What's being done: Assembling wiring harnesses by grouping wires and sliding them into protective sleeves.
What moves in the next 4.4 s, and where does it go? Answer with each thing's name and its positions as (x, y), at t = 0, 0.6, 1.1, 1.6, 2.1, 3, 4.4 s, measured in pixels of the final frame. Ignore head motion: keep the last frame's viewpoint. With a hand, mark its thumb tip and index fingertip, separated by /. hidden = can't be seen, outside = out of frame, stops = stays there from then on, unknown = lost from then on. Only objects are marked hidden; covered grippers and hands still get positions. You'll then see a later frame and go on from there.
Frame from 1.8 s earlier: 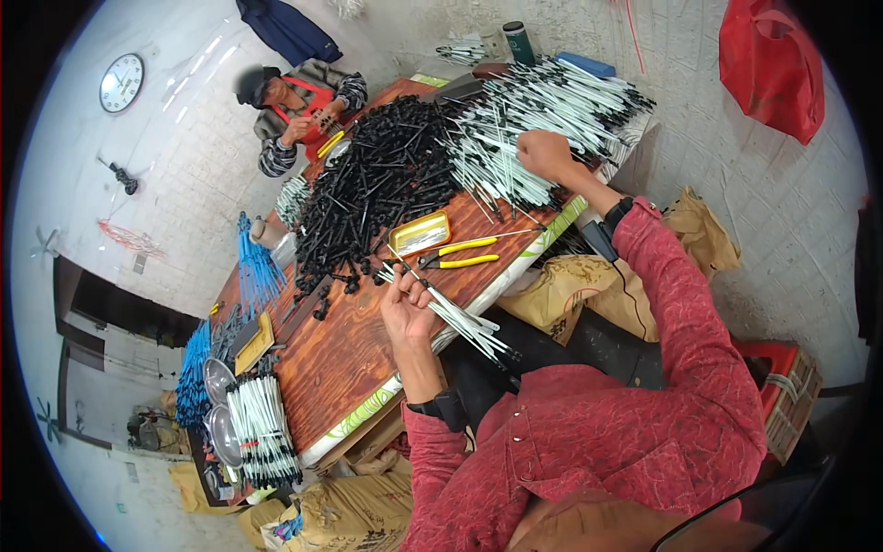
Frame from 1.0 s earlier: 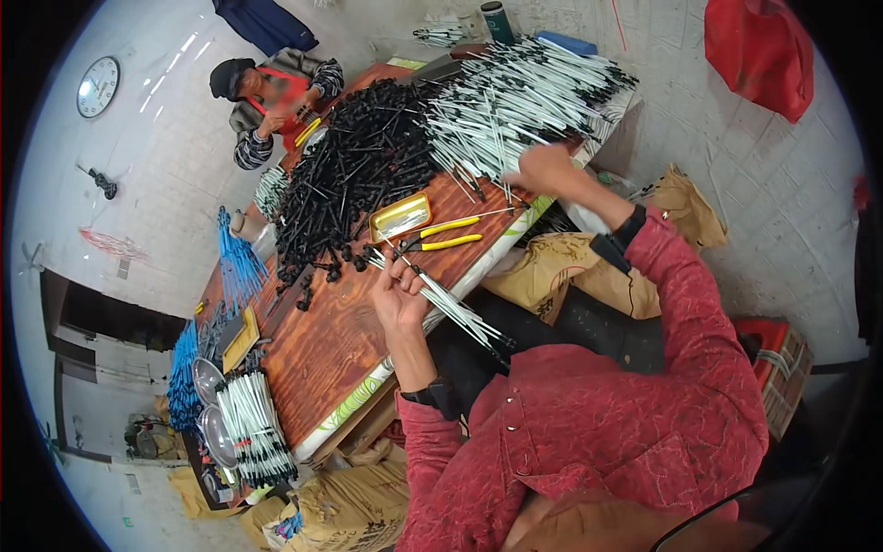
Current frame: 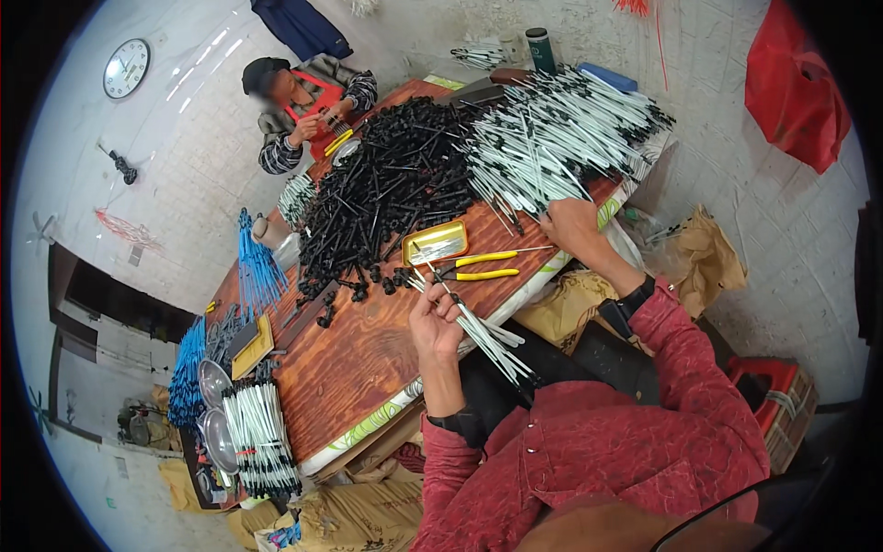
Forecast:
bundle of white black-tipped ribs: (469, 324) (467, 327) (444, 300) (437, 294) (432, 317) (442, 323) (436, 323)
white hinged rib with black joints: (546, 208) (540, 163) (459, 252) (459, 263) (442, 286) hidden hidden
white hinged rib with black joints: hidden hidden hidden hidden hidden (479, 116) (455, 176)
left hand: (428, 284)/(430, 272) (425, 284)/(427, 272) (398, 265)/(400, 255) (402, 266)/(403, 256) (402, 283)/(404, 272) (400, 297)/(394, 283) (395, 297)/(391, 287)
right hand: (541, 218)/(557, 221) (585, 174)/(582, 186) (532, 268)/(533, 270) (525, 292)/(527, 289) (519, 291)/(532, 273) (518, 136)/(519, 142) (530, 173)/(532, 169)

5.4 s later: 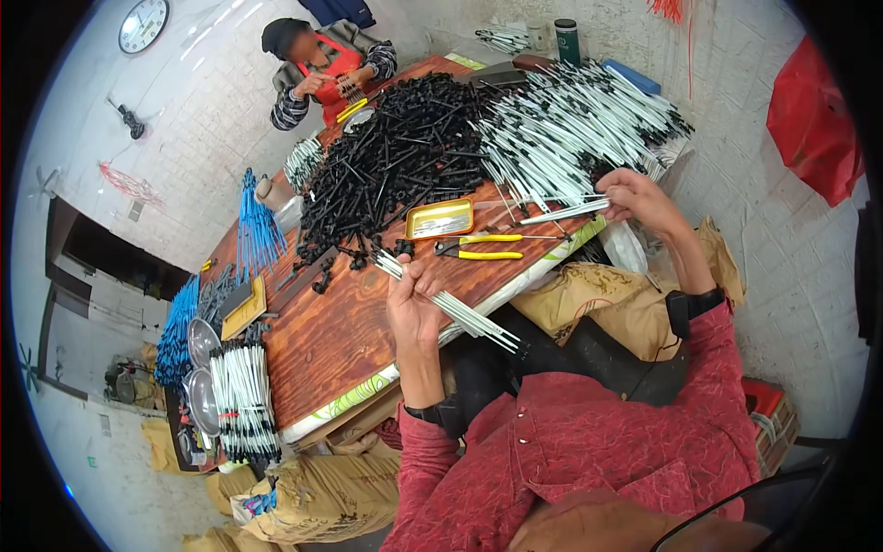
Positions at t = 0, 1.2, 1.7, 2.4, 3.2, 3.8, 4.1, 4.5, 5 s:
bundle of white black-tipped ribs: (446, 304) (441, 286) (422, 288) (427, 302) (419, 294) (447, 295) (445, 283) (424, 285) (431, 292)
white hinged rib with black joints: (555, 214) (462, 278) (514, 238) (474, 256) (483, 250) (492, 256) (477, 264) (452, 252) (457, 276)
left hand: (405, 268)/(403, 258) (395, 248)/(401, 241) (372, 256)/(375, 248) (390, 255)/(411, 247) (402, 259)/(421, 244) (408, 250)/(430, 225) (398, 238)/(407, 215) (390, 255)/(391, 230) (400, 263)/(416, 246)
right hand: (609, 192)/(602, 194) (537, 303)/(534, 326) (544, 283)/(543, 296) (570, 239)/(569, 248) (573, 244)/(576, 259) (573, 262)/(575, 280) (547, 288)/(552, 305) (532, 295)/(532, 308) (517, 329)/(519, 319)

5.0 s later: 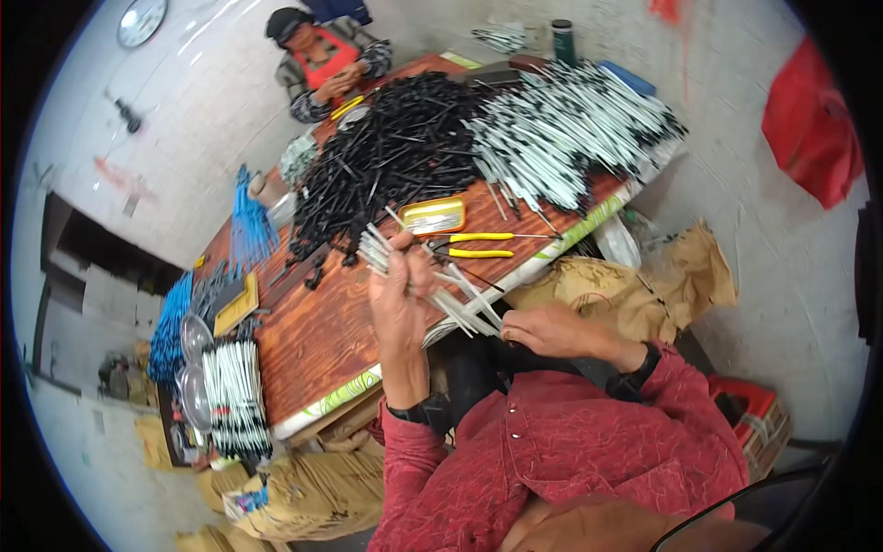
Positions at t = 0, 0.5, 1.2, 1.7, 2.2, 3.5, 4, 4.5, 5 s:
bundle of white black-tipped ribs: (424, 286) (434, 308) (442, 302) (438, 304) (443, 296) (413, 276) (426, 280) stops
white hinged rib with black joints: hidden hidden (576, 149) (554, 214) (548, 199) (450, 239) (459, 241) (461, 250) (456, 254)
left hand: (393, 256)/(409, 240) (387, 268)/(395, 258) (402, 263)/(411, 254) (398, 265)/(407, 256) (405, 256)/(414, 247) (366, 254)/(374, 241) (387, 245)/(395, 230) (380, 244)/(385, 233) (387, 245)/(393, 235)
right hand: (509, 326)/(511, 316) (538, 205)/(545, 200) (570, 175)/(588, 182) (573, 223)/(586, 233) (584, 209)/(590, 221) (533, 263)/(534, 272) (518, 268)/(523, 275) (525, 274)/(525, 277) (517, 283)/(520, 288)

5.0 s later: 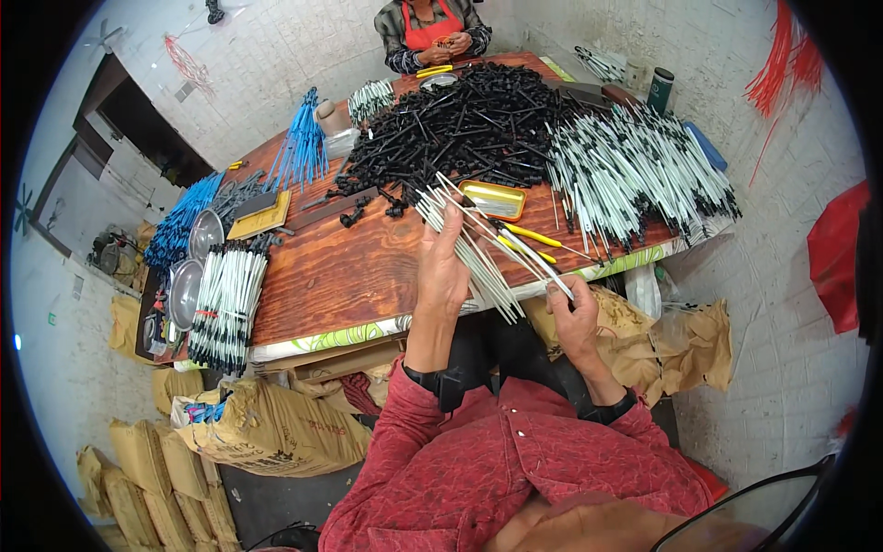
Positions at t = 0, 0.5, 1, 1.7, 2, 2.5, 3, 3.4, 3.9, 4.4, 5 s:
bundle of white black-tipped ribs: (470, 257) (470, 259) (468, 261) (476, 268) (477, 275) (480, 278) (497, 304) (484, 279) (485, 280) (479, 261) (470, 267)
white hinged rib with black joints: (509, 239) (517, 242) (512, 240) (509, 267) hidden hidden hidden hidden hidden hidden hidden
white hinged rib with black joints: hidden hidden hidden hidden hidden hidden hidden hidden (606, 186) (513, 251) (509, 269)
left hand: (450, 205)/(457, 199) (452, 213)/(464, 203) (459, 219)/(464, 206) (468, 227)/(476, 211) (455, 226)/(469, 207) (483, 252)/(501, 247) (506, 277)/(520, 275) (465, 248)/(480, 240) (473, 242)/(488, 233) (465, 219)/(475, 205) (428, 224)/(437, 211)
right hand: (553, 287)/(553, 293) (556, 295)/(556, 299) (553, 295)/(553, 299) (539, 310)/(537, 317) (525, 320)/(522, 325) (579, 226)/(575, 207) (494, 246)/(473, 225) (590, 210)/(593, 207) (613, 189)/(613, 193) (541, 265)/(546, 264) (604, 275)/(604, 276)

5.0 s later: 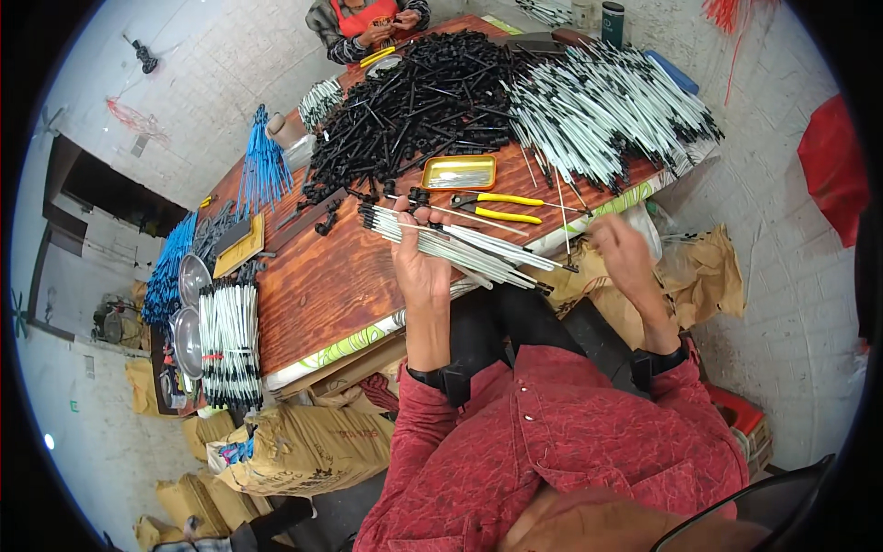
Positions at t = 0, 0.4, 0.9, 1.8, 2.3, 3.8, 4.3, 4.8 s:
bundle of white black-tipped ribs: (453, 250) (454, 255) (438, 247) (410, 250) (411, 248) (452, 293) (452, 274) (452, 273)
white hinged rib with black joints: (494, 243) (498, 255) (491, 244) (546, 236) (484, 198) hidden hidden hidden
left hand: (399, 217)/(406, 200) (412, 226)/(421, 209) (416, 220)/(424, 205) (384, 218)/(397, 200) (392, 210)/(399, 188) (461, 270)/(471, 262) (460, 256)/(470, 250) (452, 249)/(467, 247)
right hand: (594, 228)/(594, 229) (562, 255)/(533, 295) (560, 258)/(547, 300) (574, 288)/(573, 311) (557, 248)/(561, 256) (492, 254)/(480, 238) (449, 238)/(446, 235) (445, 231)/(448, 238)

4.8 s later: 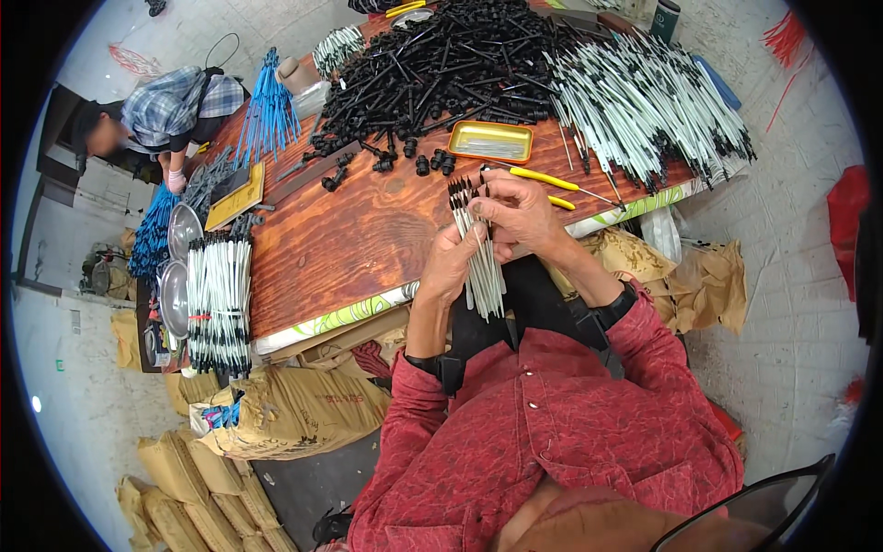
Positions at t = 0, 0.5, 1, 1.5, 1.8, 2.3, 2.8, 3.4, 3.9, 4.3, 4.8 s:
short thin metal wire: hidden hidden hidden hidden hidden (488, 138) (498, 177) stops
right hand: (478, 204)/(478, 211) (476, 207)/(480, 211) (477, 203)/(480, 209) (488, 166)/(486, 168) (492, 138)/(494, 137) (498, 134)/(501, 132) (526, 175)/(512, 173) stops

